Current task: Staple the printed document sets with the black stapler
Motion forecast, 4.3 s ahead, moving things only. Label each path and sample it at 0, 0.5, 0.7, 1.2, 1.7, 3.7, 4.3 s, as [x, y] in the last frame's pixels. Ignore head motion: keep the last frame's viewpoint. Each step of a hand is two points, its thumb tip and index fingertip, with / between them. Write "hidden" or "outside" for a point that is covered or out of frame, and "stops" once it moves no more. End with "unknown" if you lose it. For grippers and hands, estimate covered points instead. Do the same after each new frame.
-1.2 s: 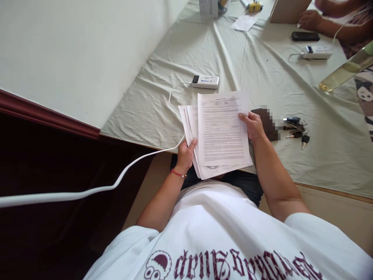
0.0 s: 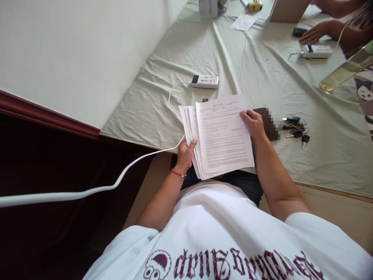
stack of printed white documents: [221, 136] [221, 137] [221, 137] [221, 138] [213, 135] [227, 102] [216, 144]
left hand: [197, 139]/[198, 136] [196, 138]/[198, 136] [196, 137]/[198, 136] [203, 141]/[201, 138] [192, 139]/[196, 134] [193, 133]/[198, 129] [198, 142]/[208, 149]
right hand: [240, 113]/[242, 117] [239, 113]/[241, 118] [239, 113]/[240, 118] [236, 114]/[237, 117] [235, 121]/[232, 119] [225, 127]/[229, 120] [230, 143]/[232, 142]

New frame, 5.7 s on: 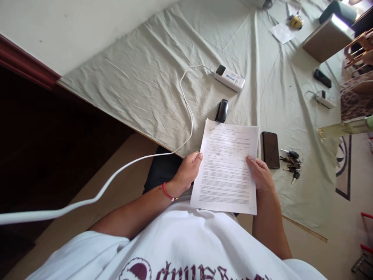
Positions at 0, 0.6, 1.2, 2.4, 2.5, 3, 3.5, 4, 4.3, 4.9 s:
stack of printed white documents: [226, 166] [228, 163] [223, 165] [224, 163] [225, 164] [221, 165] [223, 171] [224, 159] [220, 150] [222, 151]
left hand: [208, 153]/[206, 161] [211, 152]/[208, 162] [209, 151]/[209, 163] [208, 151]/[209, 160] [209, 152]/[210, 161] [210, 158]/[213, 166] [204, 165]/[206, 172] [200, 162]/[205, 167] [201, 154]/[200, 154] [198, 150]/[196, 147]
right hand: [246, 157]/[243, 158] [251, 154]/[248, 155] [216, 90]/[220, 80] [210, 91]/[209, 91] [210, 92]/[209, 91] [208, 93]/[211, 90] [240, 109]/[239, 107] [256, 152]/[252, 149] [239, 143]/[238, 139] [242, 147]/[241, 142]

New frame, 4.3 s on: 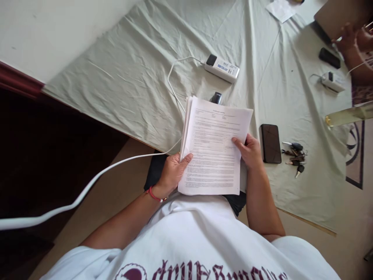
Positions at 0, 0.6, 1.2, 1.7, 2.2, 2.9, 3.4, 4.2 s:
left hand: [194, 154]/[195, 154] [190, 150]/[189, 147] [181, 144]/[183, 148] [188, 146]/[184, 144] [187, 145]/[186, 148] [188, 147]/[186, 148] [186, 146]/[184, 149] [190, 148]/[186, 149]
right hand: [235, 139]/[235, 135] [239, 143]/[237, 138] [247, 135]/[247, 132] [251, 135]/[252, 133] [250, 135]/[250, 132] [251, 134]/[251, 129] [254, 133]/[254, 130] [252, 133]/[252, 135]

